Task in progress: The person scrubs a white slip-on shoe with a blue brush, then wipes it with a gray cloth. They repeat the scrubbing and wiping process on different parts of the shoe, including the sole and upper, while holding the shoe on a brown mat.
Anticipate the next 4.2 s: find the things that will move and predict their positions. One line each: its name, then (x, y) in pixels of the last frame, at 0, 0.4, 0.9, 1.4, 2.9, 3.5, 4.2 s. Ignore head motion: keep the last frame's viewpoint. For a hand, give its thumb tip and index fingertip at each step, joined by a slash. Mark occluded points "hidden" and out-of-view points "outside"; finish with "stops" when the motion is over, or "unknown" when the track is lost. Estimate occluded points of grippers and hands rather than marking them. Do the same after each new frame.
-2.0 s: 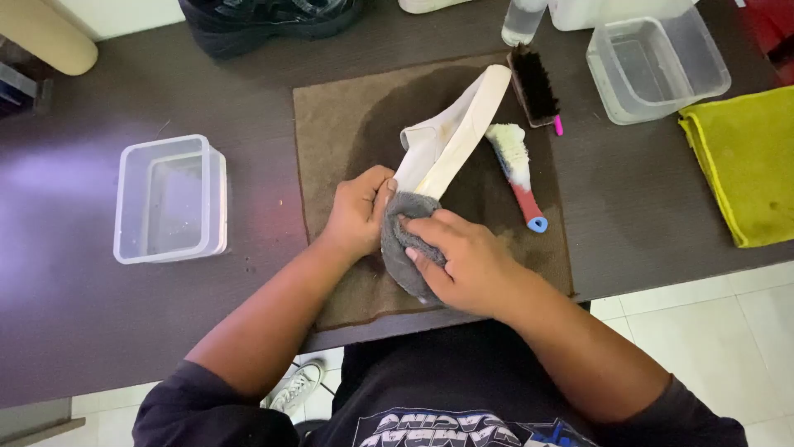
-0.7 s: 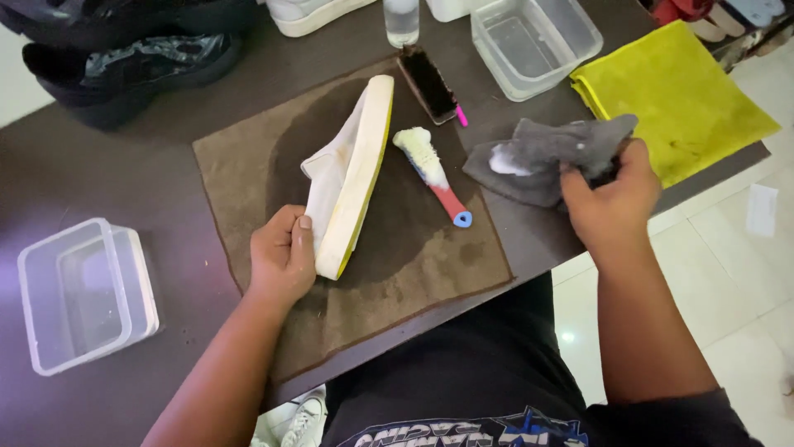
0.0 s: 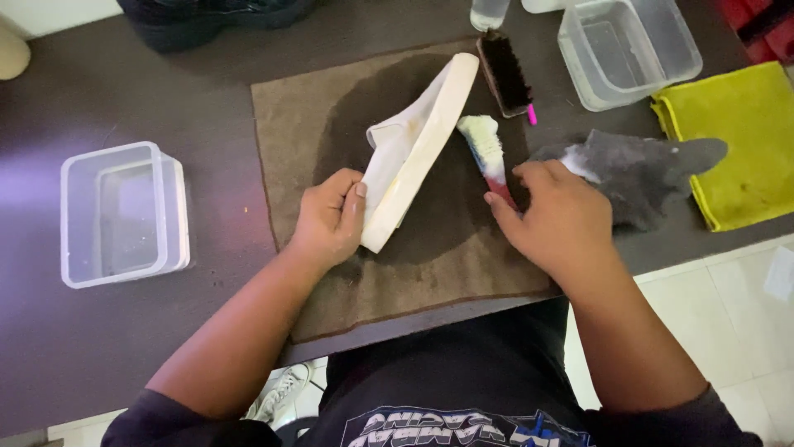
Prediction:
white slip-on shoe: (413, 149) (409, 151) (404, 150) (409, 150) (406, 146) (397, 142) (403, 148)
blue brush with red handle: (491, 168) (501, 160) (488, 123) (474, 106) (467, 113) (420, 184) (455, 117)
right hand: (496, 197)/(517, 174) (500, 183)/(515, 160) (501, 143)/(496, 112) (466, 61)/(496, 64) (470, 57)/(475, 59) (409, 139)/(420, 138) (455, 60)/(477, 74)

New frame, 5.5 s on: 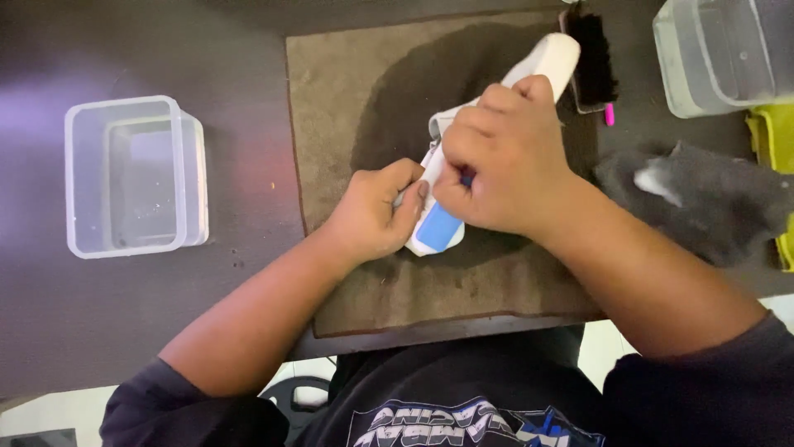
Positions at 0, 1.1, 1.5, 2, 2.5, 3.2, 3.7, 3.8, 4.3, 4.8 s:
white slip-on shoe: (454, 128) (474, 141) (478, 141) (472, 141) (471, 141) (460, 137) (471, 143) (477, 142) (474, 141) (457, 133)
blue brush with red handle: (452, 209) (542, 96) (542, 108) (493, 178) (500, 167) (475, 195) (496, 167) (546, 102) (522, 121) (467, 197)
right hand: (454, 161)/(469, 169) (570, 37)/(574, 46) (575, 36)/(589, 55) (496, 126)/(516, 136) (502, 114)/(525, 123) (477, 148)/(487, 148) (501, 113)/(523, 125) (572, 40)/(579, 53) (547, 69)/(560, 79) (474, 146)/(489, 156)

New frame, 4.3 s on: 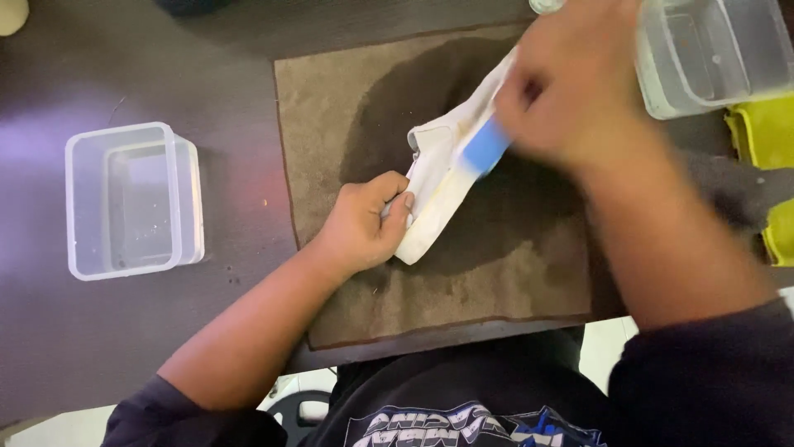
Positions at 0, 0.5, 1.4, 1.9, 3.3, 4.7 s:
white slip-on shoe: (454, 151) (437, 145) (457, 157) (462, 153) (445, 152) (462, 150)
blue brush with red handle: (499, 130) (447, 206) (494, 148) (524, 111) (457, 204) (521, 122)
right hand: (518, 80)/(531, 90) (451, 157)/(466, 166) (509, 99)/(536, 97) (550, 58)/(579, 64) (452, 156)/(474, 163) (543, 69)/(570, 80)

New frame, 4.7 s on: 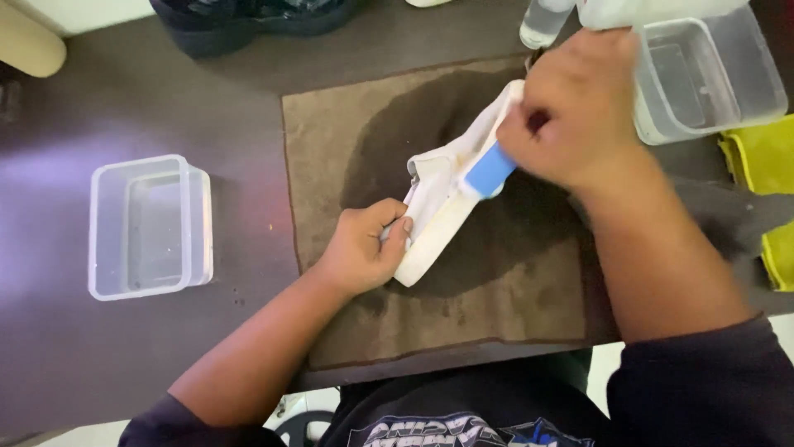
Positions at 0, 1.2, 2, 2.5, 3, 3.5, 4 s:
white slip-on shoe: (453, 179) (452, 182) (451, 180) (454, 183) (448, 183) (432, 183) (429, 181)
blue brush with red handle: (504, 154) (502, 167) (490, 185) (511, 156) (492, 169) (440, 241) (436, 259)
right hand: (522, 105)/(546, 116) (520, 111)/(538, 122) (506, 133)/(526, 143) (526, 106)/(545, 111) (513, 123)/(533, 126) (439, 194)/(455, 203) (430, 214)/(457, 227)

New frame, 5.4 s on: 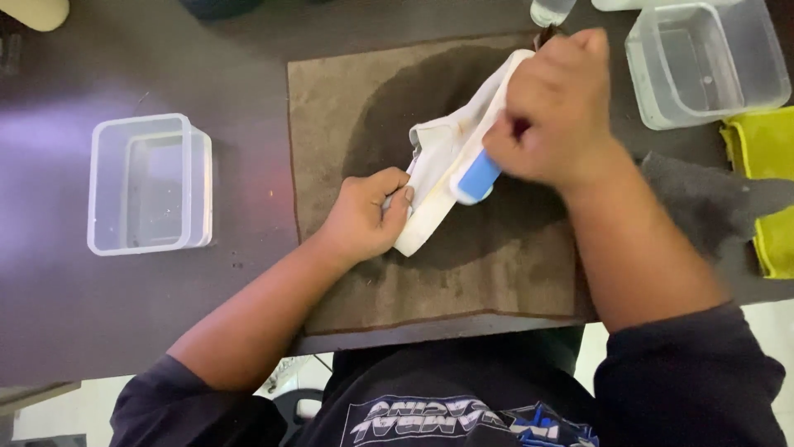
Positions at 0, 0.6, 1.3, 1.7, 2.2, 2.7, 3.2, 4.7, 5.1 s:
white slip-on shoe: (457, 149) (437, 146) (459, 150) (461, 151) (460, 148) (451, 148) (442, 149) stops
blue brush with red handle: (490, 161) (451, 219) (522, 124) (532, 106) (528, 97) (486, 149) (472, 177) (469, 155) (469, 157)
right hand: (507, 114)/(528, 115) (459, 165)/(471, 177) (544, 76)/(565, 80) (560, 58)/(576, 62) (547, 41)/(561, 51) (498, 99)/(512, 111) (467, 125)/(484, 135) (479, 111)/(495, 121) (481, 116)/(496, 124)

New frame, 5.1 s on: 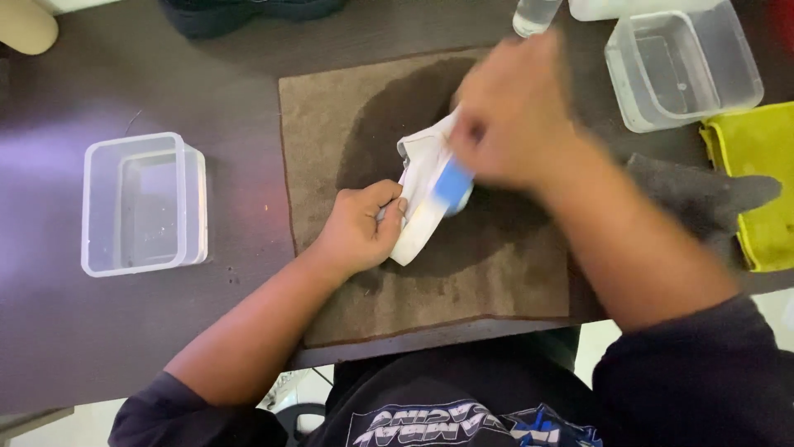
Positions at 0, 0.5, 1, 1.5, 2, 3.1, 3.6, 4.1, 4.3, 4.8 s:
blue brush with red handle: (462, 166) (439, 209) (468, 171) (496, 138) (466, 176) (499, 138) (491, 147) (445, 210) (494, 152) (492, 140)
right hand: (471, 126)/(486, 134) (432, 163)/(449, 165) (479, 126)/(494, 139) (507, 90)/(529, 95) (474, 132)/(491, 144) (513, 90)/(533, 94) (503, 103)/(523, 103) (439, 168)/(453, 171) (503, 106)/(523, 108) (507, 93)/(523, 102)

